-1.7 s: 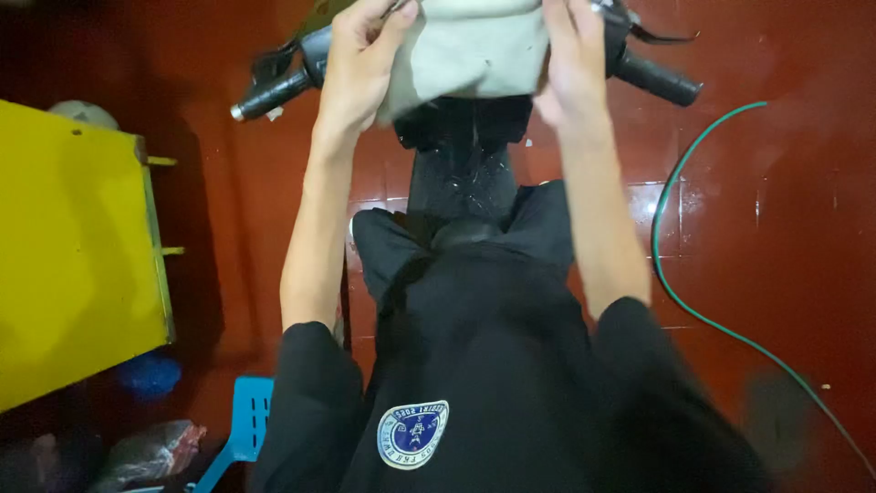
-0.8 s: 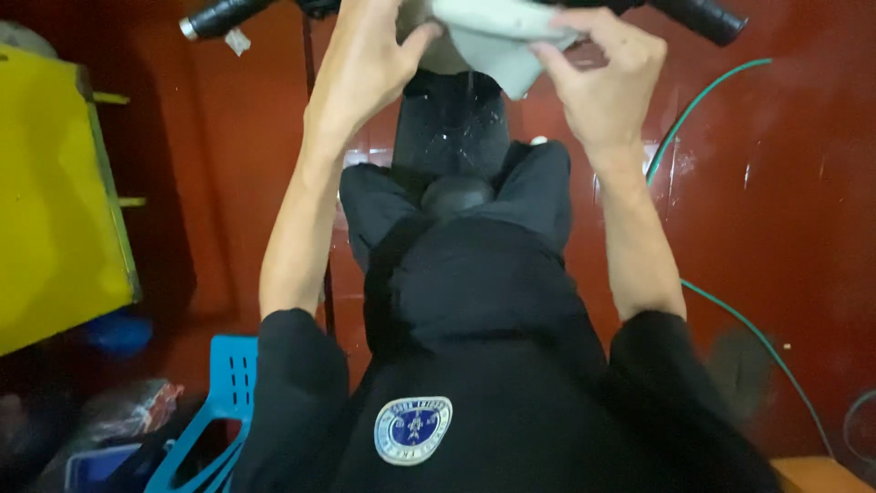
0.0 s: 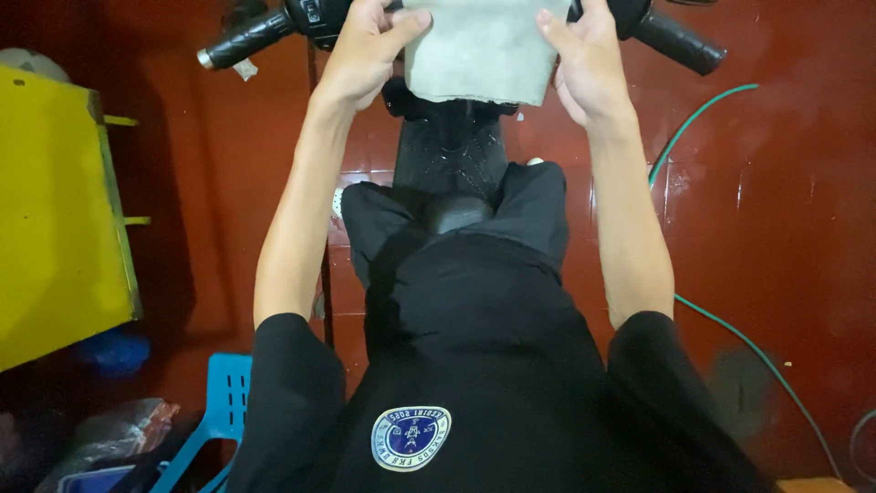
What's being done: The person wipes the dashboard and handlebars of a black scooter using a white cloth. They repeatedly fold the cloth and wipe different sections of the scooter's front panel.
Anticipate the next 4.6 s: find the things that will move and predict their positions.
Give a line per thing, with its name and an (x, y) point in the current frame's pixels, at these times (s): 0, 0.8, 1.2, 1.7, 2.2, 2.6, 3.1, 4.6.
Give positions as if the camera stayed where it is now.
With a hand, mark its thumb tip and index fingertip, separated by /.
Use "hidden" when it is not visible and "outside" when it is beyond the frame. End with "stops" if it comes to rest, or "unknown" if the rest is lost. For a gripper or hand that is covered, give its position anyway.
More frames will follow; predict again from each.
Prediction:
white cloth: (479, 49) (462, 163) (451, 166) (463, 197) outside outside outside (448, 5)
left hand: (422, 22)/outside (435, 160)/(436, 147) (437, 163)/(442, 152) (447, 159)/(456, 145) outside outside outside outside
right hand: (542, 23)/outside (486, 155)/(483, 158) (468, 167)/(459, 148) (469, 182)/(465, 173) (530, 14)/outside (509, 27)/outside (499, 33)/outside (449, 48)/(406, 10)

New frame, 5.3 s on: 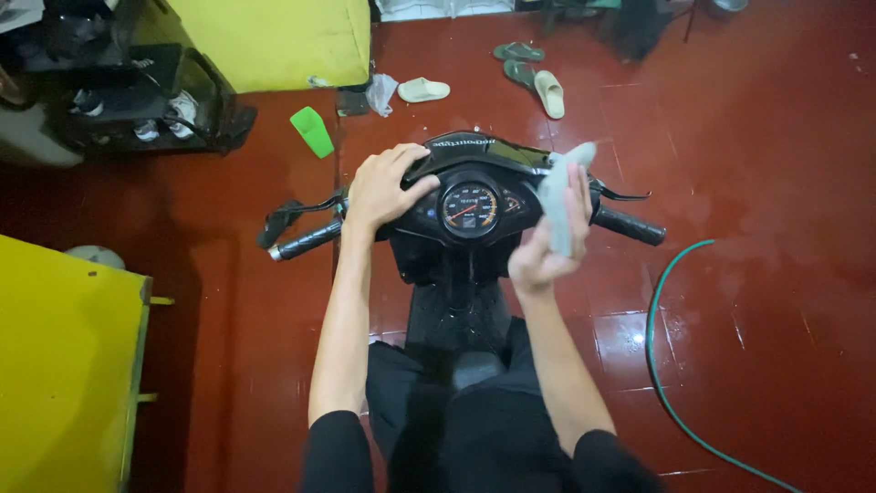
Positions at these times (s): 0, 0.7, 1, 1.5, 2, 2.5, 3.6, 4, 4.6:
white cloth: (561, 196) (478, 176) (511, 190) (497, 197) (503, 235) (481, 191) (480, 291) (451, 323) (370, 201)
left hand: (437, 181)/(428, 155) (437, 175)/(439, 140) (426, 166)/(432, 144) (420, 159)/(415, 158) (434, 172)/(419, 124) (426, 152)/(424, 157) (491, 288)/(484, 266) (452, 301)/(453, 300) (397, 191)/(381, 168)
right hand: (542, 208)/(562, 185) (467, 198)/(450, 176) (539, 180)/(523, 175) (488, 223)/(474, 192) (501, 244)/(505, 219) (474, 211)/(458, 185) (480, 300)/(470, 292) (450, 323)/(444, 284) (464, 303)/(461, 276)

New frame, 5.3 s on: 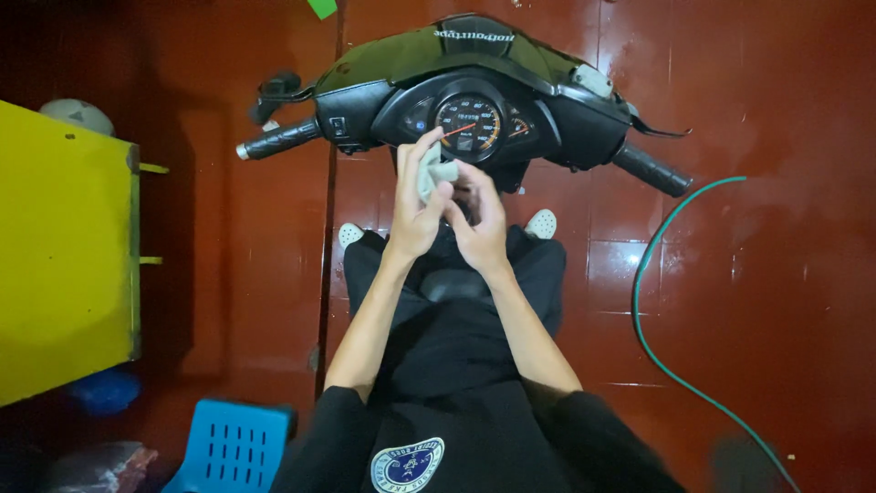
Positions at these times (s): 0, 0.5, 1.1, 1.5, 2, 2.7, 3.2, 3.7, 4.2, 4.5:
white cloth: (434, 171) (454, 179) (436, 170) (463, 158) (508, 78) (504, 141) (477, 141) (477, 151) (479, 143) (472, 149)
left hand: (455, 183)/(440, 130) (420, 197)/(431, 135) (405, 145)/(406, 147) (467, 139)/(465, 137) (407, 146)/(402, 124) (468, 117)/(480, 90) (454, 137)/(433, 100) (460, 122)/(470, 106) (444, 121)/(442, 112) (437, 127)/(420, 113)
right hand: (439, 198)/(457, 158) (489, 164)/(501, 162) (469, 158)/(461, 154) (473, 166)/(455, 155) (497, 120)/(489, 70) (513, 150)/(516, 131) (493, 145)/(492, 129) (536, 157)/(501, 125) (499, 142)/(523, 101) (499, 150)/(515, 118)

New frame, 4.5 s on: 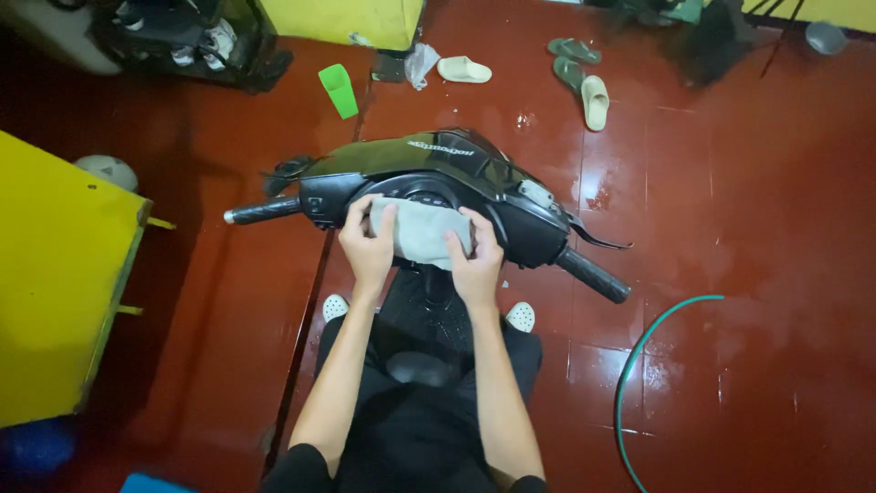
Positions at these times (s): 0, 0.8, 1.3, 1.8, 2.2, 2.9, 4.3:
white cloth: (422, 230) (416, 228) (384, 267) (389, 302) (398, 281) (422, 285) (491, 294)
left hand: (394, 208)/(381, 195) (387, 217)/(383, 213) (371, 260)/(382, 235) (394, 289)/(396, 291) (362, 246)/(369, 232) (453, 328)/(479, 300) (452, 335)/(459, 328)
right hand: (446, 235)/(461, 210) (445, 232)/(458, 230) (380, 259)/(383, 260) (391, 277)/(387, 279) (433, 266)/(438, 258) (443, 276)/(432, 262) (452, 259)/(484, 249)

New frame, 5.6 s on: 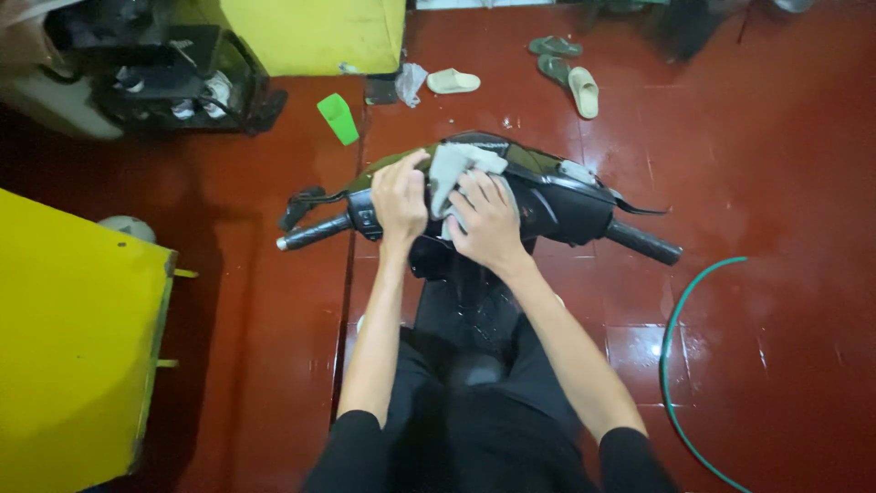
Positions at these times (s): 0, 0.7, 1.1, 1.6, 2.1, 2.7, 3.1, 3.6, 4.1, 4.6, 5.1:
white cloth: (461, 175) (515, 199) (455, 202) (481, 246) (573, 234) (477, 189) (445, 311) (551, 222) (482, 239) (484, 234) (477, 233)
left hand: (421, 170)/(427, 157) (427, 185)/(428, 161) (421, 183)/(424, 157) (422, 178)/(422, 155) (429, 182)/(426, 159) (431, 188)/(420, 160) (438, 195)/(434, 161) (439, 190)/(430, 170) (440, 182)/(431, 173) (452, 181)/(437, 162) (441, 180)/(426, 163)
right hand: (448, 213)/(451, 193) (500, 234)/(502, 221) (442, 234)/(437, 223) (493, 272)/(487, 252) (557, 232)/(596, 216) (459, 229)/(456, 196) (446, 311)/(444, 300) (514, 249)/(519, 239) (463, 281)/(450, 252) stops

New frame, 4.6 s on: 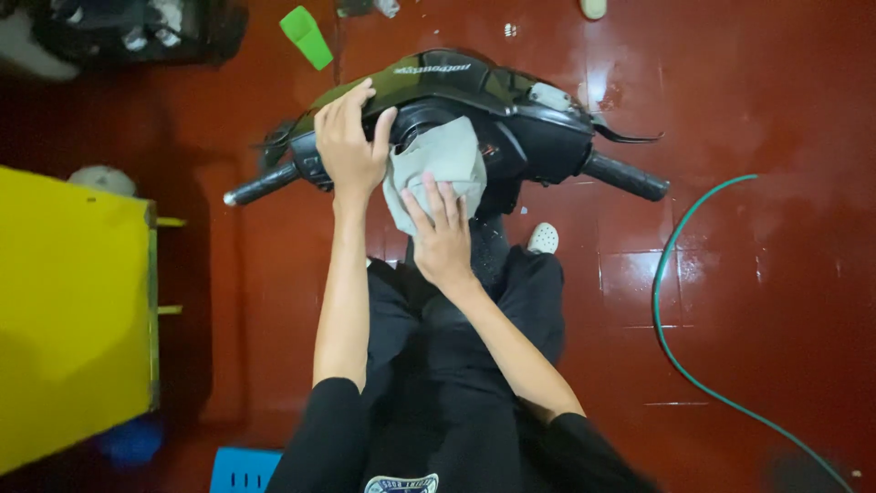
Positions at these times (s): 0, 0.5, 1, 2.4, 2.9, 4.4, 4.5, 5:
white cloth: (438, 171) (430, 171) (413, 265) (430, 251) (447, 258) (438, 253) (441, 252) (447, 259)
left hand: (392, 111)/(372, 90) (379, 112)/(359, 92) (336, 235)/(384, 218) (415, 226)/(414, 213) (415, 236)/(409, 230) (419, 280)/(409, 266) (415, 282)/(403, 269) (419, 285)/(407, 281)
right hand: (418, 224)/(406, 189) (414, 227)/(400, 190) (415, 243)/(408, 225) (453, 247)/(453, 247) (465, 246)/(486, 224) (449, 247)/(457, 224) (451, 249)/(460, 222) (461, 252)/(460, 239)

